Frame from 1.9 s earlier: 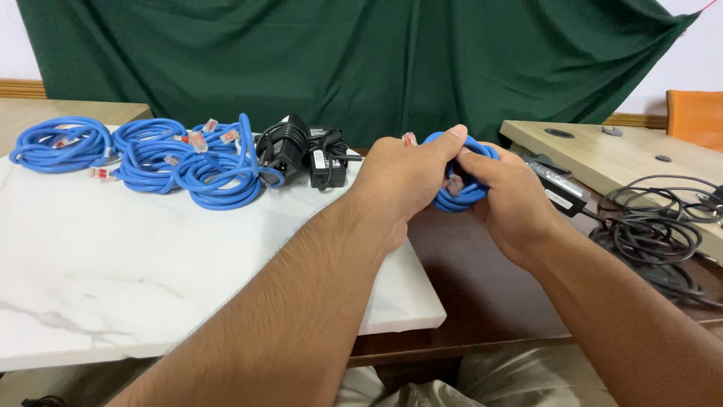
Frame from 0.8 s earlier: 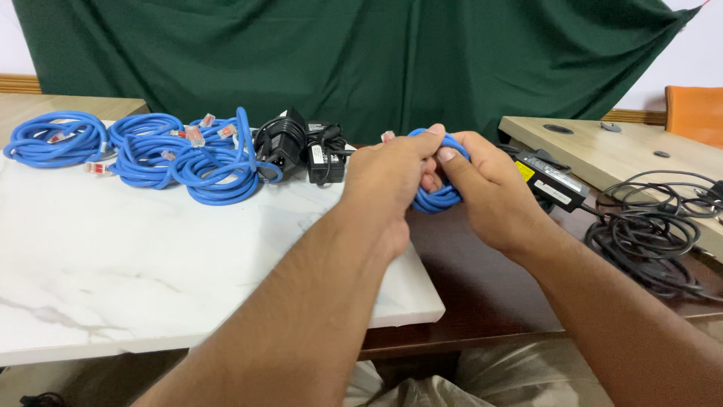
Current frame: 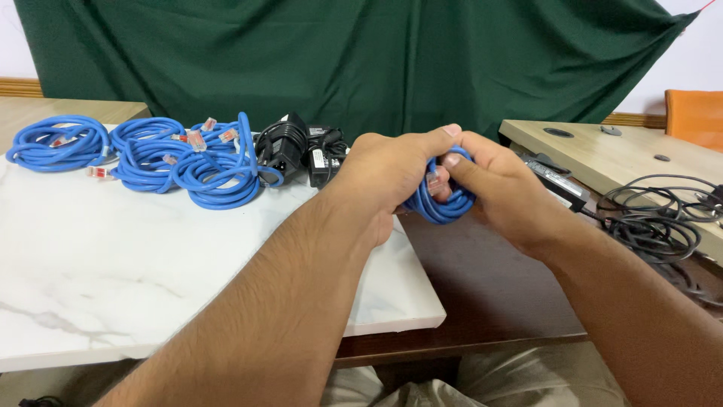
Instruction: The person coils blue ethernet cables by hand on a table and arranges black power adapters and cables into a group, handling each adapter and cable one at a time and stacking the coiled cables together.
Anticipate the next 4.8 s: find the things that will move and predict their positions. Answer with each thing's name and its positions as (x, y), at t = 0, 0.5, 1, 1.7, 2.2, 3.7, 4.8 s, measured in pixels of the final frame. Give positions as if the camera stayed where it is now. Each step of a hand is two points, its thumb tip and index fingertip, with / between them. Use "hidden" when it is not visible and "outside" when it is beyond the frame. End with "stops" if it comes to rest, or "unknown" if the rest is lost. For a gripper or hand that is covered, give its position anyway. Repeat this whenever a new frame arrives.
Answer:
coiled blue ethernet cable: (441, 190) (411, 132) (419, 145) (414, 117) (422, 128) (415, 135) (397, 128)
left hand: (453, 129)/(446, 162) (412, 95)/(415, 135) (429, 106)/(426, 140) (436, 100)/(430, 128) (441, 120)/(420, 145) (417, 124)/(420, 149) (425, 123)/(421, 157)
right hand: (444, 155)/(431, 165) (432, 156)/(426, 153) (449, 151)/(443, 147) (444, 140)/(424, 145) (444, 151)/(431, 162) (454, 142)/(445, 133) (443, 157)/(444, 153)

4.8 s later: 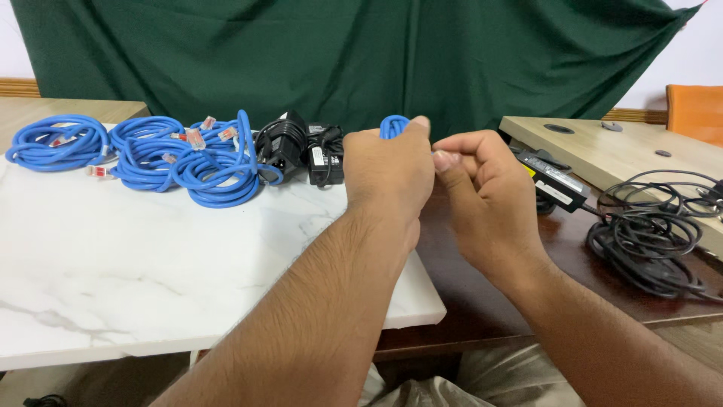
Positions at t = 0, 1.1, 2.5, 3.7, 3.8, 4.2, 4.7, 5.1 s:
coiled blue ethernet cable: (394, 128) (395, 114) (425, 138) (423, 137) (424, 139) (431, 147) (420, 158) (423, 158)
left hand: (422, 122)/(418, 157) (420, 100)/(399, 112) (437, 158)/(410, 135) (415, 145)/(400, 130) (423, 151)/(401, 132) (426, 158)/(395, 139) (447, 125)/(397, 149) (447, 119)/(400, 139)
right hand: (440, 156)/(441, 153) (456, 136)/(424, 144) (445, 159)/(449, 162) (453, 166)/(440, 151) (450, 167)/(439, 152) (437, 170)/(436, 170) (432, 170)/(421, 171) (445, 158)/(431, 161)

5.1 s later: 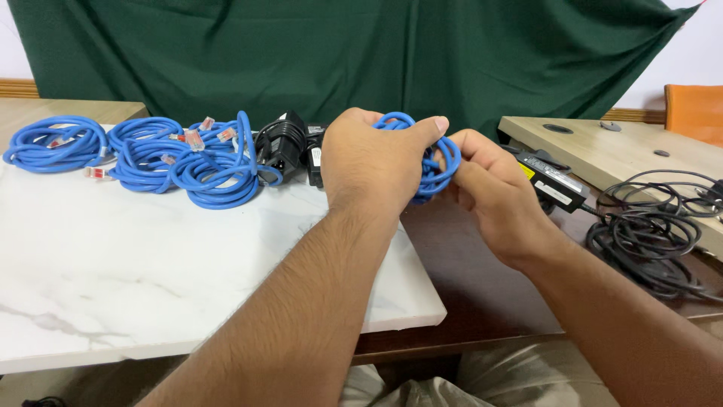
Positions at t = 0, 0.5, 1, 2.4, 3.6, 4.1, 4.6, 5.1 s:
coiled blue ethernet cable: (421, 156) (414, 142) (444, 169) (441, 118) (404, 158) (327, 63) (206, 143) (206, 140)
left hand: (446, 117)/(398, 137) (439, 118)/(391, 124) (433, 117)/(439, 156) (435, 128)/(420, 145) (397, 142)/(386, 160) (322, 43)/(306, 65) (207, 103)/(190, 137) (252, 28)/(239, 40)
right hand: (444, 156)/(429, 159) (438, 153)/(409, 158) (464, 138)/(437, 148) (480, 119)/(449, 141) (460, 140)/(429, 170) (441, 160)/(420, 181) (437, 166)/(420, 183) (433, 169)/(418, 187)

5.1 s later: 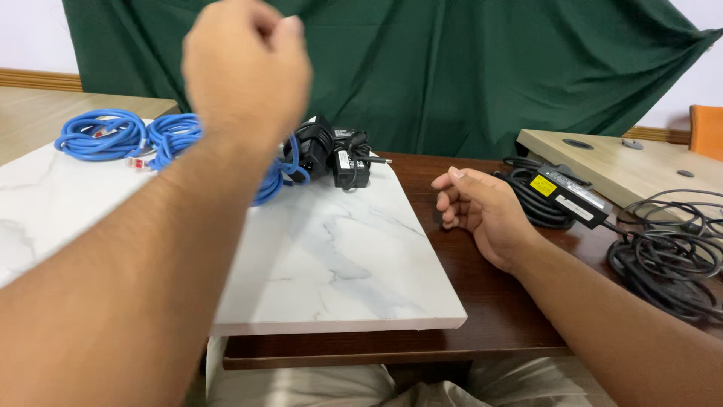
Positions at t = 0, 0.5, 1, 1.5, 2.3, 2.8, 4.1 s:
black power adapter with yellow sticker and cord: (571, 199) (571, 199) (571, 199) (565, 172) (471, 180) (450, 170) (436, 163)
left hand: (289, 26)/(276, 37) (485, 172)/(471, 167) (472, 196)/(451, 198) (462, 188)/(443, 197) (474, 154)/(449, 169) (443, 150)/(434, 166) (421, 142)/(417, 161)
right hand: (456, 171)/(439, 188) (474, 173)/(463, 166) (493, 160)/(497, 151) (553, 183)/(583, 157) (455, 220)/(443, 173) (499, 189)/(532, 157) (523, 193)/(528, 185)

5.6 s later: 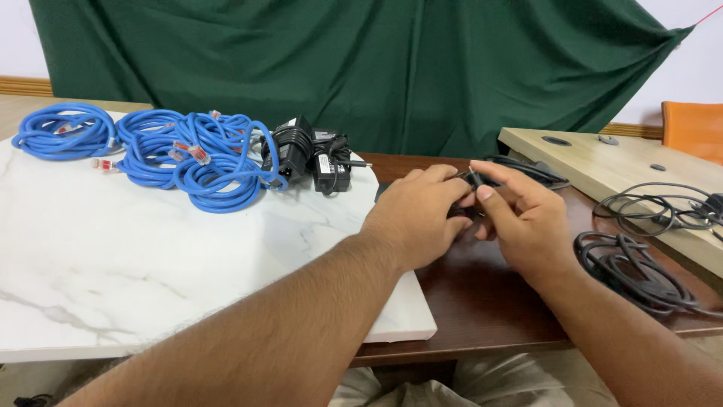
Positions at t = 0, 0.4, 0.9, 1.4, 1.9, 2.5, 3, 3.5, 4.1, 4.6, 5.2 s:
black power adapter with yellow sticker and cord: (412, 198) (423, 203) (434, 205) (434, 205) (435, 206) (435, 204) (408, 195) stops
left hand: (465, 227)/(462, 204) (457, 203)/(443, 183) (452, 186)/(435, 183) (439, 185)/(440, 186) (427, 191)/(434, 181) (436, 199)/(435, 191) (440, 228)/(441, 193) (440, 202)/(436, 201) (450, 202)/(444, 182) (451, 208)/(446, 201) (446, 210)/(433, 204)
right hand: (482, 194)/(476, 167) (466, 208)/(460, 180) (469, 195)/(465, 173) (476, 191)/(471, 184) (487, 184)/(486, 179) (500, 178)/(499, 174) (486, 187)/(487, 179) (461, 216)/(465, 207) (457, 214)/(452, 203) (456, 221)/(464, 201) (456, 205)/(466, 197)

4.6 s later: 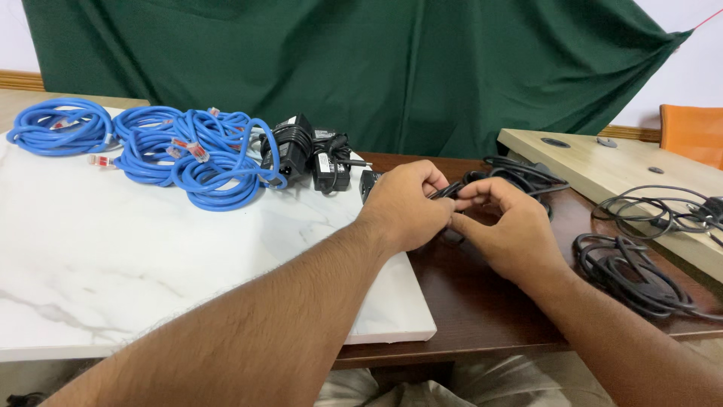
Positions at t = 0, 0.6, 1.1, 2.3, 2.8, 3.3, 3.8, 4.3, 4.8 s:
black power adapter with yellow sticker and cord: (407, 198) (409, 197) (413, 200) (429, 204) (441, 209) (438, 209) (446, 208) (414, 192) (436, 191)
left hand: (450, 207)/(445, 199) (445, 208)/(432, 203) (443, 190)/(429, 185) (402, 136)/(416, 164) (491, 197)/(452, 212) (456, 159)/(433, 196) (428, 137)/(439, 171) (483, 206)/(466, 208) (423, 212)/(426, 169)
right hand: (455, 220)/(463, 199) (454, 204)/(465, 196) (459, 206)/(445, 190) (617, 168)/(596, 169) (638, 110)/(623, 124) (687, 89)/(688, 102) (531, 222)/(517, 200) (468, 227)/(469, 218) (501, 185)/(495, 197)

